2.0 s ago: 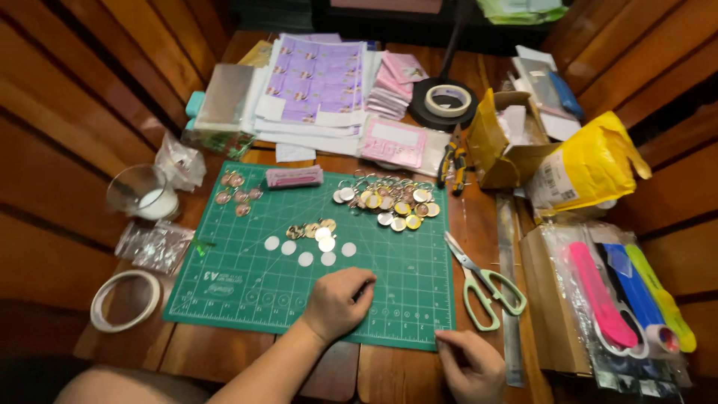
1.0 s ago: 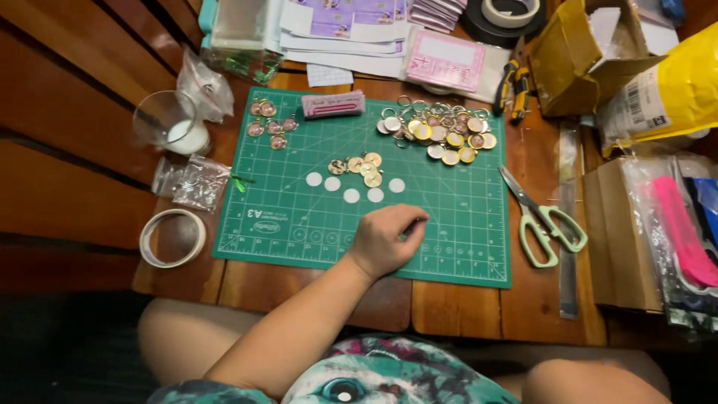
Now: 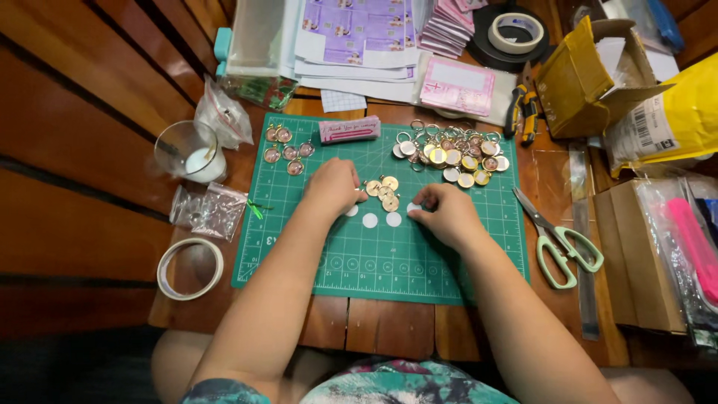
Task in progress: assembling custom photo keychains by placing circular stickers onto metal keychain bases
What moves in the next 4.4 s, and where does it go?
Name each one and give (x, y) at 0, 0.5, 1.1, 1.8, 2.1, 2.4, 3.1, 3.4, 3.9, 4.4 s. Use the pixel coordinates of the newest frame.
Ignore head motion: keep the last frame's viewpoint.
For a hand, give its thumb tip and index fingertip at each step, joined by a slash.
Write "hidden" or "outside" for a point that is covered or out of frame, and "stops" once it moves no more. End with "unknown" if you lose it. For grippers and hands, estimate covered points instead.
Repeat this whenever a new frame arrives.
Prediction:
round photo sticker with white backing: (414, 209) (413, 208) (417, 212) (401, 195) (402, 196) (395, 195) (397, 200) (402, 202) stops
round gold keychain base: (360, 190) (364, 185) (380, 212) (400, 247) stops
left hand: (364, 199)/(354, 189) (367, 189)/(355, 188) (406, 246)/(404, 245) (399, 204)/(398, 203) (397, 203)/(395, 200) (392, 203)/(393, 201) (391, 207)/(397, 208) (394, 209)/(400, 210) stops
right hand: (412, 214)/(417, 203) (414, 216)/(419, 204) (416, 222)/(419, 208) (408, 197)/(410, 188) (408, 200)/(405, 192) (402, 205)/(398, 195) (402, 202)/(398, 202) (407, 203)/(404, 206) (411, 202)/(408, 201) (412, 204)/(409, 202)

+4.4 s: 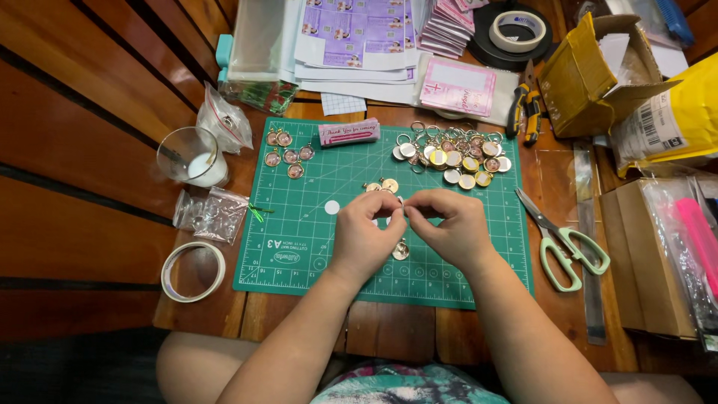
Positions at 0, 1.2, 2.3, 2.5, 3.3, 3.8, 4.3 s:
round photo sticker with white backing: (403, 205) (384, 198) (378, 198) (386, 199) (404, 200) (398, 188) (391, 186)
left hand: (397, 213)/(401, 213) (376, 206)/(376, 208) (378, 201)/(380, 208) (384, 204)/(388, 210) (402, 204)/(400, 200) (390, 187)/(393, 192) (382, 184)/(388, 191)
right hand: (410, 207)/(407, 205) (557, 93)/(552, 99) (400, 186)/(389, 174) (396, 194)/(392, 186) (412, 197)/(424, 201) (405, 188)/(407, 178) (397, 190)/(397, 188)

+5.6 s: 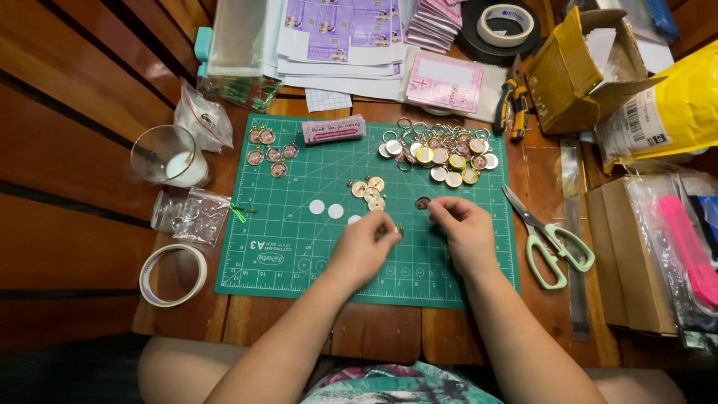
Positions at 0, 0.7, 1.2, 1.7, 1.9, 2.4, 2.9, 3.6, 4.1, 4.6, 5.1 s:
round photo sticker with white backing: (423, 203) (387, 203) (384, 202) (383, 202) (384, 202) (383, 202) (383, 202) (381, 202) (381, 201) (382, 198) (383, 204)
round gold keychain base: (397, 232) (385, 204) (382, 202) (382, 202) (382, 202) (382, 202) (382, 202) (381, 202) (380, 201) (381, 198) (382, 204)
left hand: (397, 240)/(394, 235) (385, 210)/(385, 183) (382, 211)/(383, 183) (381, 211)/(383, 184) (380, 212)/(382, 185) (380, 213)/(383, 184) (380, 212)/(383, 184) (379, 208)/(382, 184) (378, 203)/(381, 187) (388, 204)/(385, 201) (387, 207)/(392, 207)
right hand: (429, 204)/(431, 203) (394, 205)/(395, 202) (391, 200)/(393, 200) (392, 198)/(392, 200) (393, 198)/(393, 200) (392, 197)/(392, 199) (392, 198)/(392, 200) (390, 199)/(391, 202) (391, 188)/(386, 185) (385, 197)/(381, 196) (387, 202)/(384, 200)

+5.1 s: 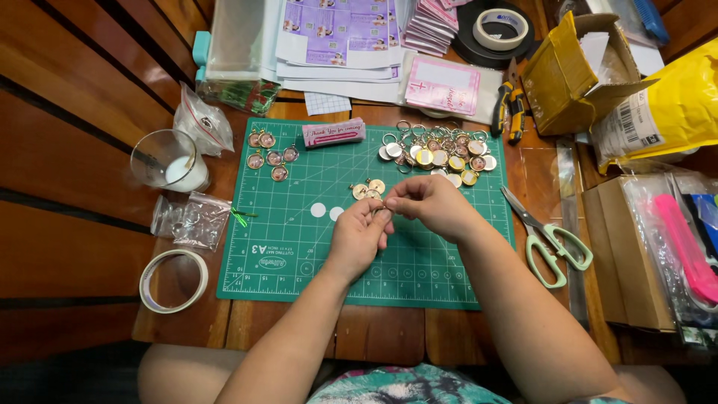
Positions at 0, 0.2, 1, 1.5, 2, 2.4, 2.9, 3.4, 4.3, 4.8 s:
round photo sticker with white backing: (384, 206) (384, 205) (386, 209) (384, 206) (381, 203) (314, 186) hidden hidden (297, 206) (297, 206)
round gold keychain base: (384, 206) (384, 205) (386, 209) (384, 206) (381, 204) (313, 186) (300, 199) (299, 202) stops
round photo sticker with white backing: hidden hidden hidden hidden hidden (379, 223) (379, 223) (378, 223) (389, 194) (385, 197)
left hand: (388, 210)/(392, 209) (387, 209)/(392, 210) (392, 215)/(396, 208) (389, 210)/(394, 210) (380, 205)/(390, 213) (307, 185)/(312, 192) (299, 198)/(296, 200) (316, 191)/(310, 204) (386, 203)/(386, 201) (386, 202)/(387, 203)
right hand: (388, 205)/(385, 203) (386, 204)/(385, 203) (390, 203)/(386, 202) (390, 207)/(389, 205) (386, 203)/(384, 201) (344, 181)/(342, 176) (316, 173)/(312, 167) (388, 220)/(395, 213) (398, 195)/(399, 184) (394, 201)/(392, 192)

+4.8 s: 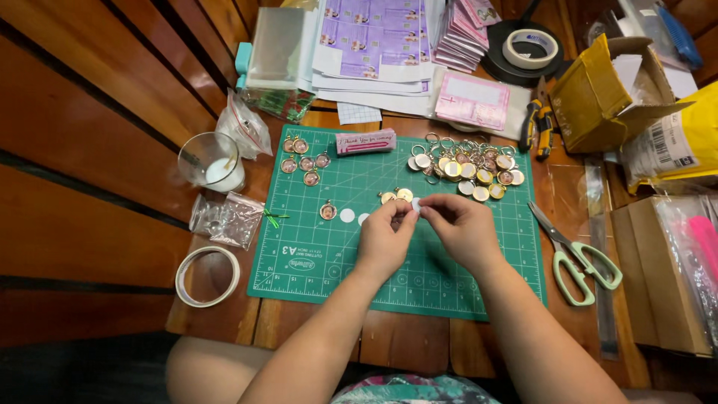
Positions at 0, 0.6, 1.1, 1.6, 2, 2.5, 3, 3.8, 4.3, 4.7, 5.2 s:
round photo sticker with white backing: (416, 205) (413, 210) (413, 209) (415, 210) (416, 211) (416, 211) (412, 210) (405, 208) (391, 213) (426, 221) (460, 210)
left hand: (415, 211)/(416, 212) (414, 210)/(410, 214) (412, 209)/(409, 216) (413, 210)/(412, 215) (413, 211)/(414, 215) (413, 213)/(415, 217) (402, 215)/(403, 220) (387, 207)/(390, 214) (386, 223)/(387, 226) (413, 229)/(414, 237) (397, 221)/(391, 211)
right hand: (423, 211)/(422, 201) (421, 214)/(417, 212) (422, 212)/(417, 212) (423, 212)/(418, 211) (424, 216)/(420, 214) (425, 213)/(421, 213) (463, 183)/(462, 185) (653, 57)/(651, 53) (414, 204)/(407, 191) (428, 213)/(422, 206) (466, 211)/(468, 213)

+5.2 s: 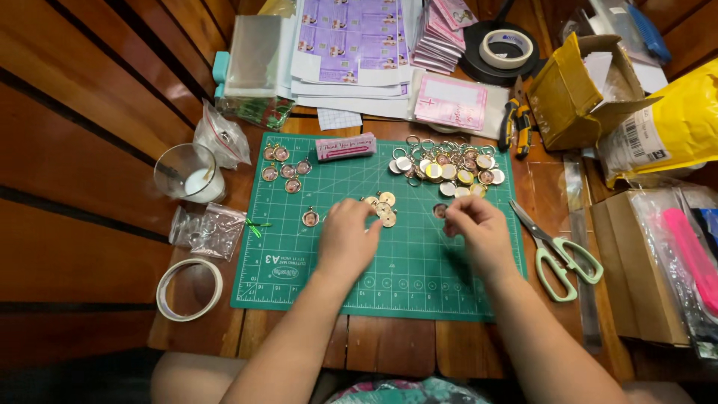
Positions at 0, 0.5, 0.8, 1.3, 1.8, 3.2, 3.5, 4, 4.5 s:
round photo sticker with white backing: (441, 211) (434, 219) (436, 218) (430, 219) (419, 219) (411, 216) stops
round gold keychain base: (388, 219) (400, 210) (406, 208) (426, 230) (417, 227) (410, 217) stops
left hand: (380, 224)/(375, 215) (395, 218)/(398, 211) (400, 210)/(404, 204) (424, 227)/(428, 220) (415, 227)/(424, 223) (403, 221)/(407, 202) stops
right hand: (448, 212)/(450, 213) (441, 222)/(441, 223) (443, 220)/(443, 220) (437, 220)/(436, 219) (424, 219)/(426, 218) (420, 217)/(422, 219) stops

